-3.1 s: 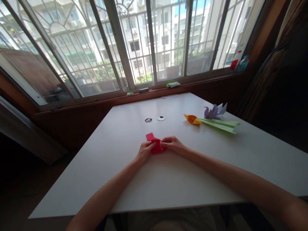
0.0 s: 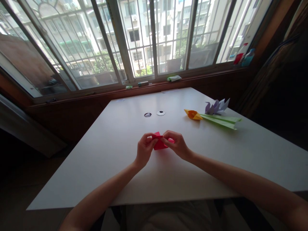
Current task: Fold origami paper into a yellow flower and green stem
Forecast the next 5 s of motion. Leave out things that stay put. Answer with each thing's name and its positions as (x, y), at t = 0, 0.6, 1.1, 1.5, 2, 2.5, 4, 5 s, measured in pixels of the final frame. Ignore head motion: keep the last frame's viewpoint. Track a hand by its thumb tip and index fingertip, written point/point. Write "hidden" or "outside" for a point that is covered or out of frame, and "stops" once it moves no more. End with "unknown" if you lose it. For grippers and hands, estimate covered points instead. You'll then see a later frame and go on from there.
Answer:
red origami paper: (160, 142) (159, 142) (159, 141) (158, 140) (152, 132) (148, 133) (158, 164) (160, 165)
left hand: (157, 139)/(156, 136) (157, 140)/(156, 137) (155, 139)/(156, 141) (156, 139)/(157, 142) (149, 134)/(150, 131) (139, 132)/(140, 130) (155, 137)/(156, 137) (156, 138)/(157, 139)
right hand: (162, 138)/(164, 142) (162, 138)/(162, 141) (162, 137)/(164, 142) (162, 138)/(162, 141) (170, 128)/(168, 122) (159, 150)/(154, 143) (160, 141)/(160, 142) (161, 137)/(161, 140)

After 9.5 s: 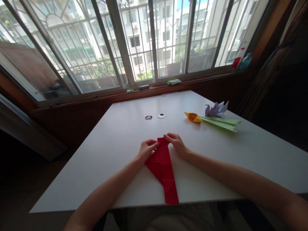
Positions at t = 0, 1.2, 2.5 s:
red origami paper: (162, 167) (163, 160) (159, 143)
left hand: (160, 143)/(160, 144) (159, 142)/(159, 143) (155, 139)/(156, 138)

